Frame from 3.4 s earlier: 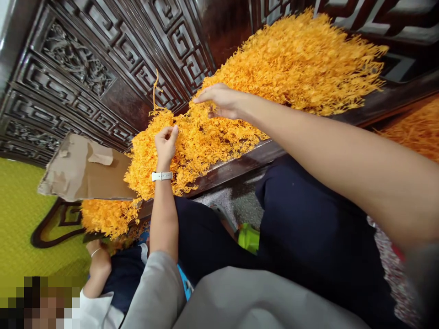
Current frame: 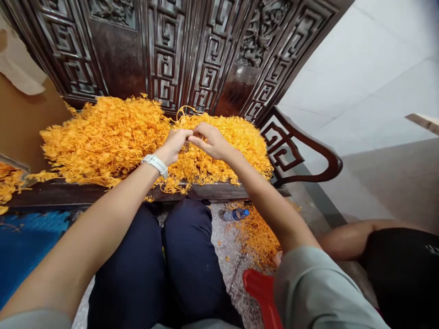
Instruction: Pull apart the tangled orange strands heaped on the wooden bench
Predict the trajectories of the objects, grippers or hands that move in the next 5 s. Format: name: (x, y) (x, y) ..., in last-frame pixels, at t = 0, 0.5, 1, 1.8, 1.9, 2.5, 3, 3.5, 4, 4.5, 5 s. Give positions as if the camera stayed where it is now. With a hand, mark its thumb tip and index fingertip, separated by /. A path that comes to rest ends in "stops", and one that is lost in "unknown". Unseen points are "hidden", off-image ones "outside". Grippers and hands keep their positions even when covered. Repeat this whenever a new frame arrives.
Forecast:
thin branching orange plastic stem: (185, 119) hidden hidden (231, 123) (223, 134) (229, 117) (228, 146) (228, 127) (218, 104) (215, 114) (217, 116)
left hand: (191, 139)/(184, 139) (198, 147)/(192, 147) (207, 134)/(207, 138) (234, 129)/(226, 137) (225, 132)/(219, 137) (235, 128)/(227, 137) (234, 132)/(228, 140) unknown
right hand: (189, 136)/(194, 140) (197, 166)/(209, 176) (301, 178)/(276, 199) (245, 114)/(231, 129) (233, 115)/(223, 134) (250, 117)/(233, 133) (244, 121)/(230, 139) (247, 121)/(232, 139) (232, 117)/(225, 128) (235, 121)/(222, 123) (241, 131)/(234, 136)

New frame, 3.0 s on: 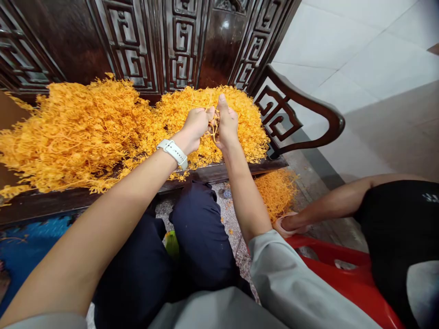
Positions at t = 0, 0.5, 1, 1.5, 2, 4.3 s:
thin branching orange plastic stem: (213, 123) (210, 100) (191, 71) (192, 86) (194, 88) (135, 86)
right hand: (227, 88)/(215, 115) (230, 88)/(217, 114) (214, 86)/(209, 103) (216, 91)/(205, 97) (224, 103)/(218, 111) (179, 176)/(174, 183)

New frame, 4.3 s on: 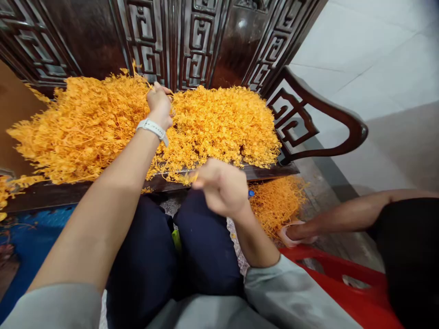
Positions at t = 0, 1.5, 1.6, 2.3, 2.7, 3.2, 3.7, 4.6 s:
thin branching orange plastic stem: (150, 84) (169, 79) (163, 77) (208, 81) (182, 88) hidden hidden hidden
left hand: (156, 75)/(173, 94) (190, 83)/(197, 92) (179, 82)/(188, 90) (212, 98)/(218, 106) (190, 103)/(197, 110) (205, 137)/(205, 140) (213, 140)/(213, 139) (183, 141)/(186, 135)
right hand: (195, 180)/(189, 186) (204, 137)/(193, 136) (196, 156)/(182, 162) (209, 117)/(210, 121) (232, 137)/(223, 125) (224, 111)/(247, 87) (232, 119)/(232, 122) (215, 151)/(211, 152)

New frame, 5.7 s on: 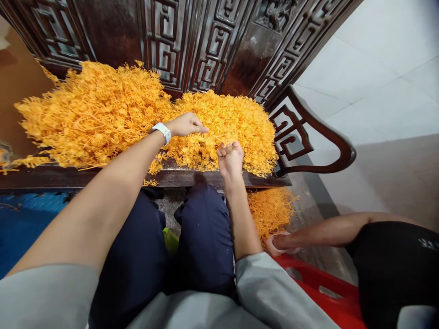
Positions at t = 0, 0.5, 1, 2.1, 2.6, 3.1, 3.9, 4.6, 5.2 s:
leafy orange plastic sprig: (208, 135) (209, 86) (211, 100) (217, 101) (246, 97) (219, 78) (212, 61) (204, 75) (248, 70)
left hand: (210, 135)/(197, 136) (202, 82)/(188, 102) (209, 111)/(203, 117) (217, 100)/(207, 111) (231, 103)/(225, 114) (203, 86)/(200, 104) (214, 71)/(209, 96) (195, 58)/(198, 87) (222, 97)/(221, 103)
right hand: (223, 142)/(229, 145) (244, 125)/(243, 120) (215, 126)/(214, 141) (213, 112)/(209, 124) (239, 127)/(228, 137) unknown

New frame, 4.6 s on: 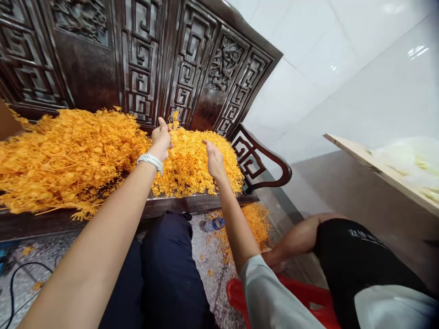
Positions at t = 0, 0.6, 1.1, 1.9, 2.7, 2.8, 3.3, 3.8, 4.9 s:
leafy orange plastic sprig: (174, 122) (203, 121) (156, 104) (191, 122) (170, 124) (172, 122) (205, 129) (163, 119) (198, 135)
left hand: (165, 111)/(169, 129) (189, 137)/(188, 141) (156, 123)/(160, 126) (182, 129)/(184, 138) (169, 129)/(172, 136) (169, 129)/(172, 136) (197, 133)/(188, 144) (171, 121)/(168, 134) (209, 131)/(201, 142)
right hand: (209, 143)/(202, 142) (191, 140)/(193, 152) (194, 172)/(192, 188) (207, 132)/(196, 140) (219, 178)/(215, 175) (220, 170)/(216, 166) (193, 147)/(191, 154) (163, 194)/(156, 201) (203, 137)/(206, 138)

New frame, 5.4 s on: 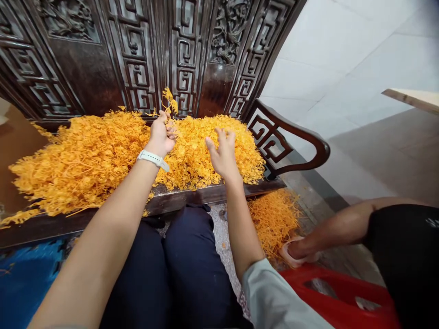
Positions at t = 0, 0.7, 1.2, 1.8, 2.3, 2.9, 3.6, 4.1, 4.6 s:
leafy orange plastic sprig: (169, 110) (192, 110) (170, 110) (143, 103) (163, 106) (183, 101) (192, 110) (181, 95) (199, 135)
left hand: (164, 102)/(170, 120) (185, 105)/(191, 122) (153, 108)/(167, 123) (139, 106)/(148, 116) (156, 110)/(160, 118) (176, 96)/(182, 117) (176, 104)/(184, 120) (174, 89)/(176, 111) (206, 137)/(198, 145)
right hand: (209, 142)/(213, 134) (197, 142)/(193, 153) (182, 161)/(183, 170) (203, 197)/(205, 208) (204, 150)/(206, 149) (208, 144)/(206, 154) (194, 170)/(202, 186) (207, 173)/(213, 167) (209, 152)/(216, 139)

